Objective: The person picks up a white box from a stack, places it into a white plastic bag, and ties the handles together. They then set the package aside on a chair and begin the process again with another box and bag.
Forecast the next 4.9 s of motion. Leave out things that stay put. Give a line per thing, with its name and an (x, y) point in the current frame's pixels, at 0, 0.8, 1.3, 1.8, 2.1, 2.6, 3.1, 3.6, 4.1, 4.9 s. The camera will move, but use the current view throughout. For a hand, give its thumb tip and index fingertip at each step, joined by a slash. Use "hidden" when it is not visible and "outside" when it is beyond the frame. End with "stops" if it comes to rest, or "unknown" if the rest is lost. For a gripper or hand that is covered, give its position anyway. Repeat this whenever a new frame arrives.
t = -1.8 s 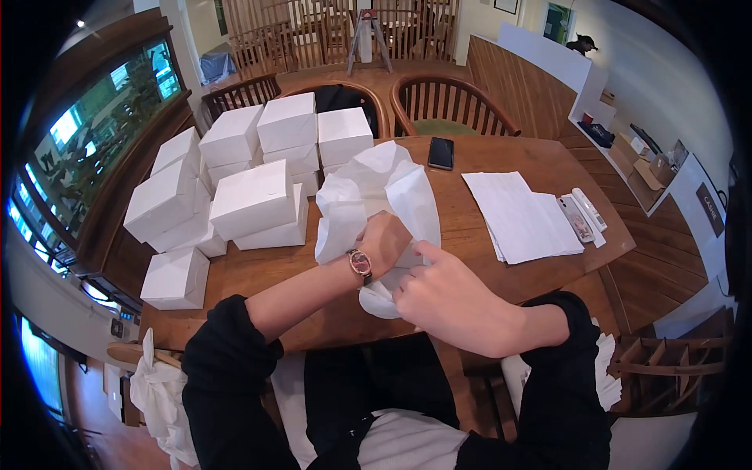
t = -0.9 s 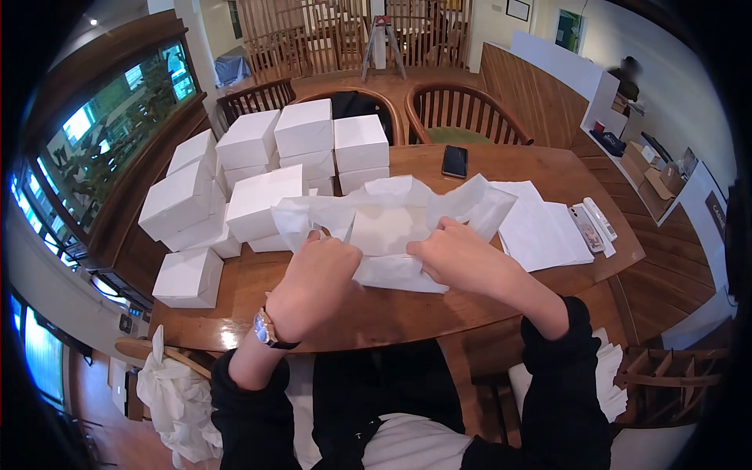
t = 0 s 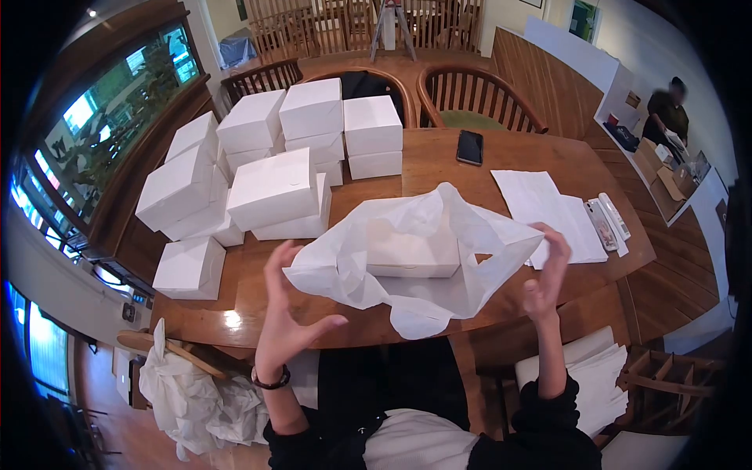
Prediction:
white plastic bag: (409, 268) (412, 250) (399, 256) (415, 242) (406, 247) (406, 245) (421, 236) (421, 233) (432, 211) (447, 231)
white cardboard box: (411, 248) (411, 248) (411, 248) (398, 242) (397, 234) hidden hidden hidden hidden hidden
left hand: (348, 318)/(297, 249) (357, 290)/(348, 272) (364, 290)/(358, 270) (355, 297)/(352, 277) (360, 285)/(358, 264) (368, 164)/(371, 142) (393, 192)/(398, 199) (363, 294)/(358, 274) (374, 289)/(375, 286) (379, 268)/(379, 262)
right hand: (521, 285)/(546, 234) (466, 314)/(484, 239) (460, 323)/(461, 315) (417, 285)/(406, 262) (403, 274)/(392, 260) (431, 268)/(413, 247) (410, 254)/(388, 221) (420, 270)/(393, 228) unknown

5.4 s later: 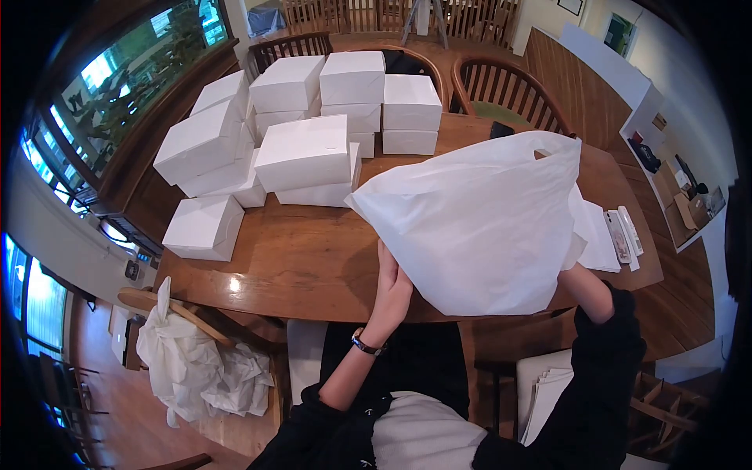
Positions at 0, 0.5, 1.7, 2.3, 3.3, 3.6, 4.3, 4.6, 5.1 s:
white plastic bag: (476, 223) (476, 222) (478, 228) (479, 229) hidden hidden (472, 251) (465, 247) (452, 225)
left hand: (404, 252)/(396, 226) (419, 265)/(420, 248) (416, 271)/(413, 280) (419, 275)/(422, 280) (480, 318)/(496, 309) (469, 321)/(489, 329) (513, 149)/(500, 141) (480, 168)/(461, 158) (438, 111)/(448, 118)

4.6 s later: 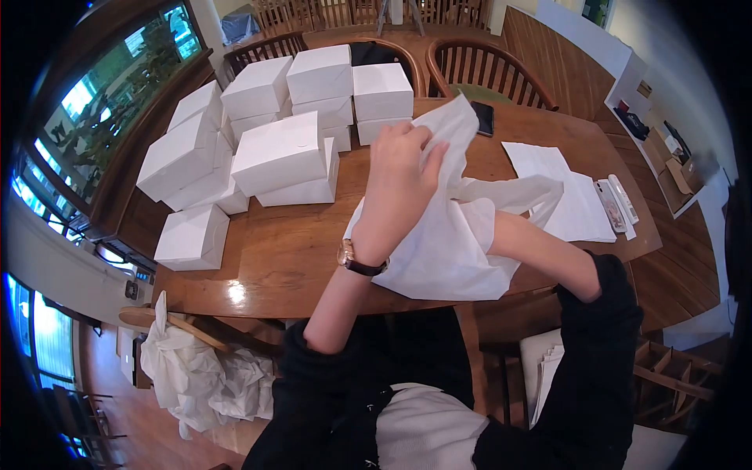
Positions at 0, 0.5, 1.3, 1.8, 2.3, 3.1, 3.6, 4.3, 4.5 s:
white plastic bag: (441, 229) (421, 208) (420, 227) (422, 242) (428, 240) (445, 233) (439, 221) (451, 228) (450, 228)
white cardboard box: hidden hidden hidden hidden (434, 241) (447, 230) (444, 222) (438, 211) (438, 212)
left hand: (447, 147)/(426, 139) (379, 93)/(395, 99) (353, 181)/(391, 176) (391, 241)/(397, 234) (408, 267)/(426, 259) (413, 279)/(430, 261) (397, 252)/(418, 223) (423, 243)/(441, 231) (429, 240)/(442, 236)
right hand: (430, 253)/(410, 221) (451, 226)/(444, 209) (421, 244)/(427, 226) (437, 254)/(424, 246) (505, 182)/(495, 161) (574, 162)/(536, 142) (526, 125)/(492, 103) (521, 142)/(502, 113) (530, 142)/(507, 112)

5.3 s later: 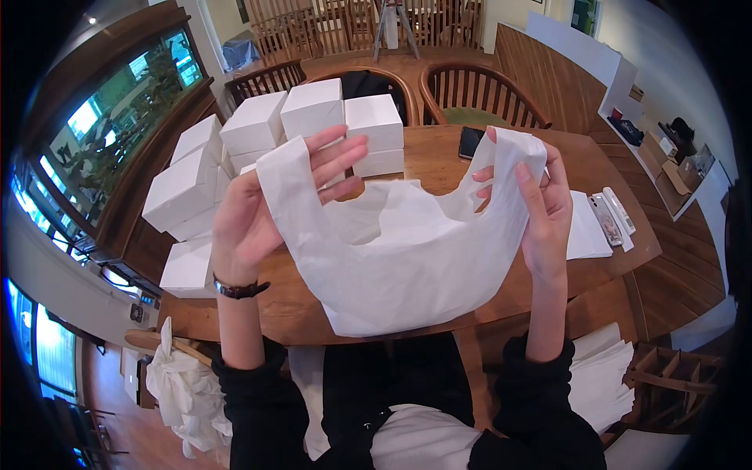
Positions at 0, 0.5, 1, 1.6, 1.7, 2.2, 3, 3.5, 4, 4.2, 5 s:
left hand: (278, 146)/(345, 127) (302, 203)/(319, 183) (286, 195)/(289, 170) (354, 309)/(313, 271) (345, 297)/(324, 269) (355, 327)/(326, 290) (341, 288)/(337, 281) (345, 299)/(343, 298) (364, 291)/(360, 284) (356, 292)/(353, 284) (372, 282)/(361, 257)
right hand: (523, 165)/(516, 139) (525, 167)/(527, 145) (503, 195)/(522, 150) (497, 275)/(488, 206) (483, 270)/(477, 215) (476, 256)/(473, 228) (470, 248)/(466, 239) (454, 258)/(450, 235) (462, 246)/(459, 234) (461, 248)/(460, 236) (458, 280)/(456, 251)

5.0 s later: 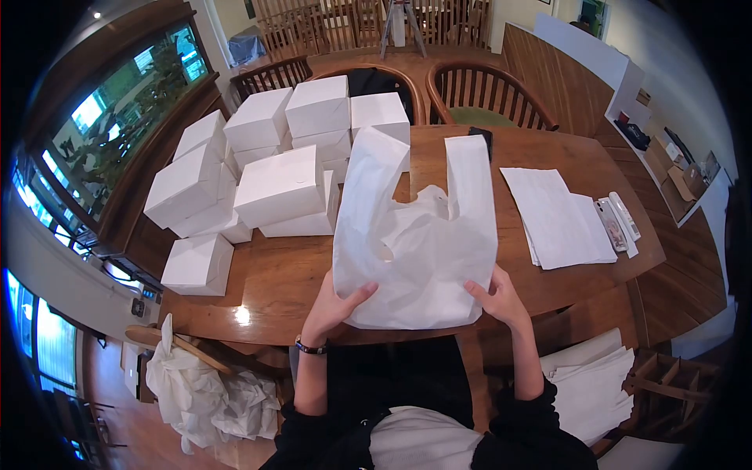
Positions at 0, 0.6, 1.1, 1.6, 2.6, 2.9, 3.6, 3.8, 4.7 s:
white plastic bag: (416, 253) (412, 259) (413, 261) (412, 274) stops
left hand: (376, 285)/(365, 259) (358, 266)/(355, 259) (371, 286)/(362, 269) (357, 280)/(355, 275) (371, 286)/(370, 274) (375, 284)/(374, 277) (374, 282)/(374, 277) (366, 274)/(371, 276) (381, 289)/(374, 275)
right hand: (462, 284)/(461, 255) (454, 271)/(453, 260) (450, 269)/(453, 244) (458, 283)/(463, 263) (459, 282)/(456, 255) (458, 278)/(455, 250) (452, 279)/(452, 250) (453, 265)/(450, 249) (452, 258)/(449, 249)

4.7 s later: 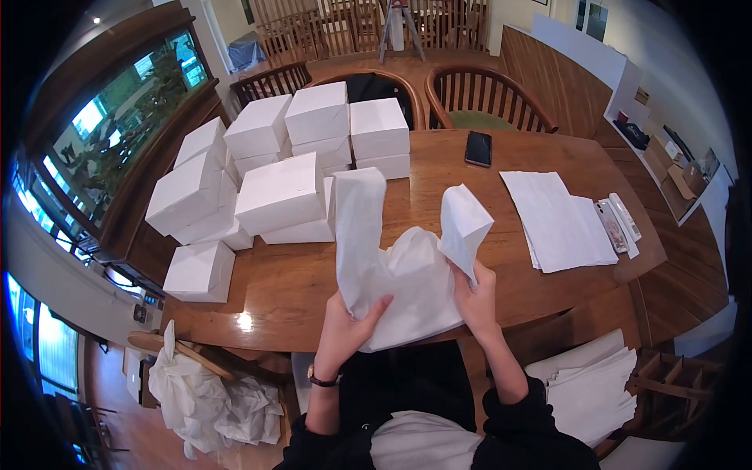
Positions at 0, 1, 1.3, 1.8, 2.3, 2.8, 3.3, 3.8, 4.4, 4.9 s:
left hand: (382, 295)/(375, 282) (379, 283)/(376, 281) (375, 285)/(374, 281) (374, 279)/(374, 282) (374, 277)/(370, 281) (371, 277)/(368, 273) (358, 268)/(364, 255) (362, 281)/(363, 259) (396, 270)/(391, 260) (404, 292)/(392, 256)
right hand: (452, 264)/(449, 255) (452, 268)/(447, 264) (452, 266)/(447, 264) (455, 259)/(447, 259) (456, 261)/(448, 271) (461, 260)/(456, 251) (470, 260)/(465, 245) (464, 270)/(460, 274) (417, 258)/(405, 261) (439, 235)/(427, 246)

